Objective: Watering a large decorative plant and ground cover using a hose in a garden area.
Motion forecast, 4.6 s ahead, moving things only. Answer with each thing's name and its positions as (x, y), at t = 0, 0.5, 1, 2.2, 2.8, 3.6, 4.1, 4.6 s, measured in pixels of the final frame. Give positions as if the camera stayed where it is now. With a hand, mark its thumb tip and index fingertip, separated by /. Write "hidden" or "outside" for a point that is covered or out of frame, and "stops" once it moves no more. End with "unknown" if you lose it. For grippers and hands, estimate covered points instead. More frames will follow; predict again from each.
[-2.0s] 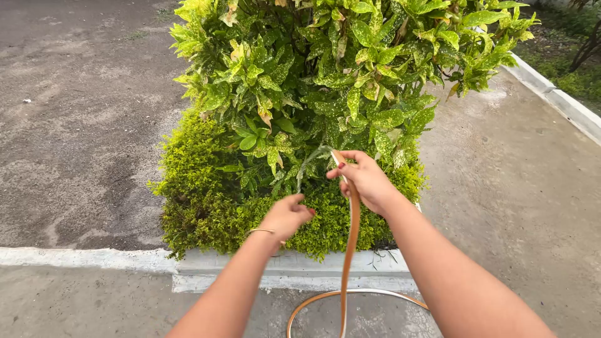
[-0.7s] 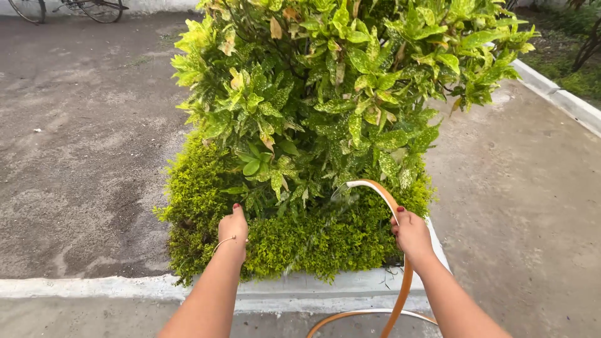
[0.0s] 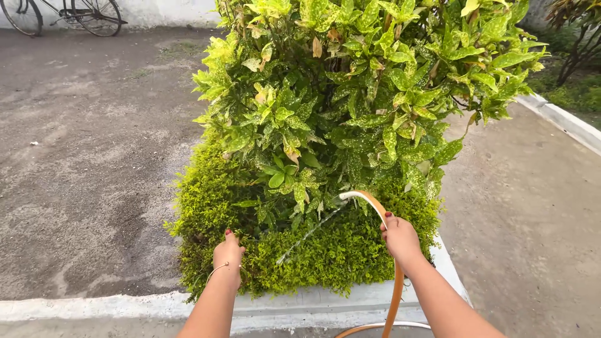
orange and white garden hose: (397, 289) (426, 297) (447, 275) (472, 276) (465, 270) (406, 256) (417, 262) (427, 278)
left hand: (228, 232)/(238, 242) (238, 227)/(247, 239) (288, 193)/(283, 206) (318, 224)/(310, 226) (315, 232)/(309, 232) (277, 241)/(272, 239) (278, 229)/(274, 228) (285, 225)/(282, 223)
right hand: (391, 215)/(383, 230) (418, 218)/(413, 235) (433, 200)/(431, 214) (456, 214)/(455, 230) (447, 211)/(444, 225) (382, 191)/(378, 198) (398, 196)/(394, 202) (407, 211)/(405, 218)

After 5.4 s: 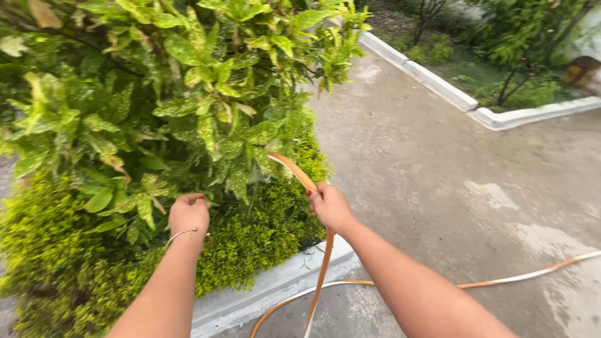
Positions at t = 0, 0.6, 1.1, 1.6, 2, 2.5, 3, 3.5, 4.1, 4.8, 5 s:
orange and white garden hose: (325, 265) (343, 266) (340, 238) (360, 188) (368, 198) (375, 207) (377, 206) (379, 196) (395, 196) (383, 194) (382, 197)
left hand: (205, 200)/(202, 197) (246, 188)/(248, 186) (213, 183)/(214, 181) (242, 187)/(237, 185) (238, 218)/(231, 217) (259, 213)/(256, 213) (261, 210)/(258, 210) (279, 224)/(275, 223) (306, 227)/(301, 227) (295, 239)/(287, 238) (294, 235)/(286, 235)
right hand: (311, 191)/(308, 197) (338, 194)/(336, 200) (332, 170)/(331, 178) (342, 142)/(341, 150) (338, 156)/(343, 165) (347, 150)/(350, 160) (349, 152)/(353, 164) (355, 147)/(360, 157) (368, 157)/(372, 161) (357, 161)/(360, 166) (356, 165)/(360, 170)

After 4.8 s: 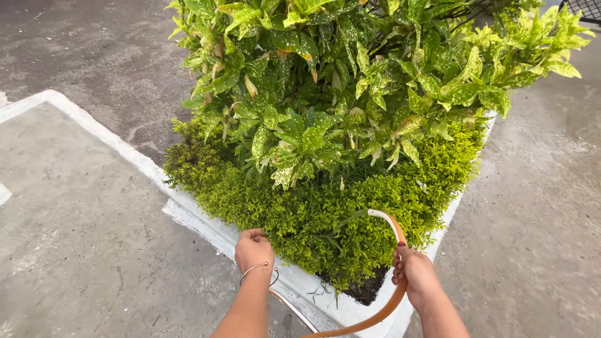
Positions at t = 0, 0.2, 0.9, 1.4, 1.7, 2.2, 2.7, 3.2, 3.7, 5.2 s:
orange and white garden hose: (387, 310) (389, 314) (389, 303) (353, 285) (366, 282) (394, 304) (384, 298) (385, 285) (388, 287) (330, 253)
left hand: (259, 238)/(258, 233) (260, 234)/(258, 229) (259, 236)/(257, 231) (232, 231)/(230, 226) (245, 228)/(243, 223) (275, 223)/(274, 218) (260, 226)/(258, 221) (252, 232)/(250, 227) (252, 233)/(251, 228) (213, 209)/(212, 206)
right hand: (399, 248)/(397, 256) (400, 253)/(398, 262) (410, 242)/(405, 252) (350, 221)/(347, 234) (382, 215)/(378, 225) (400, 232)/(397, 245) (402, 226)/(395, 240) (404, 215)/(399, 226) (392, 219)/(390, 231) (331, 190)/(328, 198)

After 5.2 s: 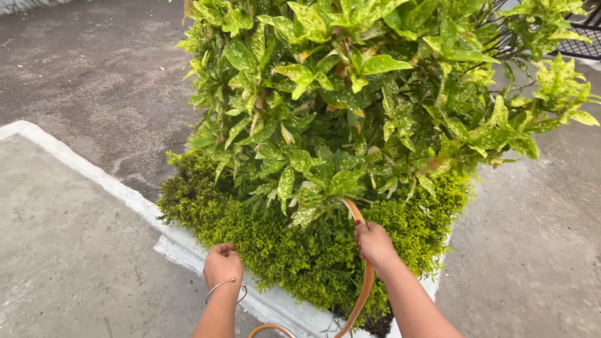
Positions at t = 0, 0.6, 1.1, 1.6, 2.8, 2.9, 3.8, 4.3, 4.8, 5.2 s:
orange and white garden hose: (364, 293) (355, 301) (359, 315) (361, 314) (400, 302) (410, 303) (450, 323) outside (440, 331) (395, 315)
left hand: (232, 251)/(230, 246) (225, 231)/(225, 228) (232, 210)/(233, 205) (237, 211)/(239, 208) (283, 208)/(282, 204) (289, 210)/(286, 204) (298, 237)/(295, 231) (296, 247)/(293, 241) (282, 252)/(280, 247) (286, 254)/(287, 251)
right hand: (358, 224)/(355, 233) (356, 231)/(354, 243) (375, 237)/(371, 251) (384, 233)/(380, 248) (424, 227)/(420, 239) (427, 228)/(423, 244) (453, 250)/(449, 266) (446, 270)/(449, 285) (421, 264)/(425, 280) (373, 260)/(372, 268)

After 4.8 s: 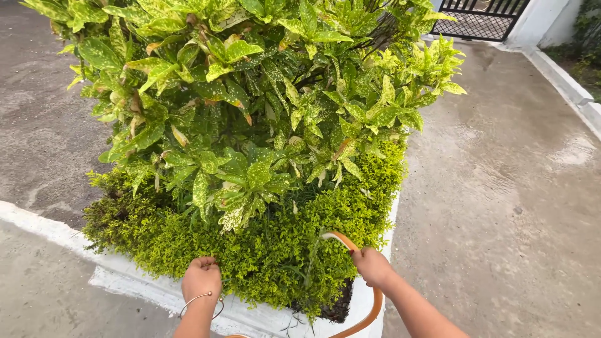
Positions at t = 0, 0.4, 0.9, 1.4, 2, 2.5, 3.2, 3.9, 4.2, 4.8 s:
orange and white garden hose: (374, 313) (327, 308) (305, 285) (328, 282) (355, 312) (354, 326) outside outside outside outside
left hand: (213, 266)/(211, 261) (217, 267)/(220, 264) (303, 242)/(303, 249) (326, 229)/(308, 241) (265, 242)/(265, 243) (246, 269)/(247, 267) outside/(220, 337) (227, 313)/(230, 308) (229, 318)/(232, 313) (244, 313)/(246, 307)
right hand: (352, 252)/(358, 266) (302, 257)/(303, 265) (319, 233)/(309, 236) (353, 202)/(342, 202) (347, 223)/(343, 209) (343, 242)/(336, 224) outside/(357, 324) (360, 292)/(350, 279) (359, 298)/(346, 287) (393, 296)/(378, 291)

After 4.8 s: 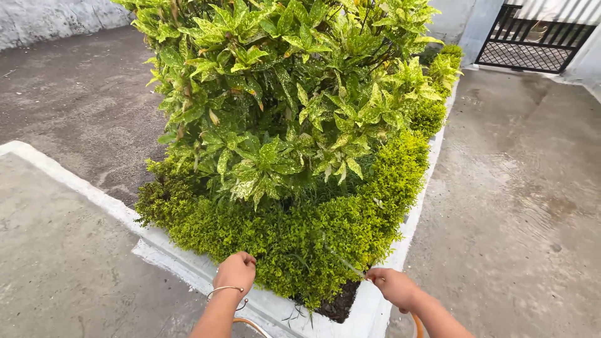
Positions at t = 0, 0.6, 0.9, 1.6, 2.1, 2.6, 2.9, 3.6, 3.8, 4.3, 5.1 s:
orange and white garden hose: (419, 327) (362, 305) (347, 307) (312, 317) (315, 324) (314, 323) (327, 315) (230, 312) (237, 316) (239, 321) (243, 325)
left hand: (249, 264)/(252, 262) (235, 256)/(238, 254) (229, 246)/(232, 244) (222, 240)/(210, 228) (219, 242)/(213, 232) (215, 248)/(210, 238) (216, 252)/(210, 241) (209, 263)/(200, 250) (211, 268)/(203, 253) (218, 271)/(208, 257) (219, 276)/(211, 263)
right hand: (379, 277)/(368, 274) (342, 235)/(336, 227) (323, 243)/(320, 235) (312, 245)/(308, 237) (312, 248)/(308, 239) (310, 252)/(304, 242) (308, 252)/(304, 242) (320, 260)/(317, 251) (322, 263)/(319, 252) (328, 264)/(324, 254) (333, 266)/(328, 255)

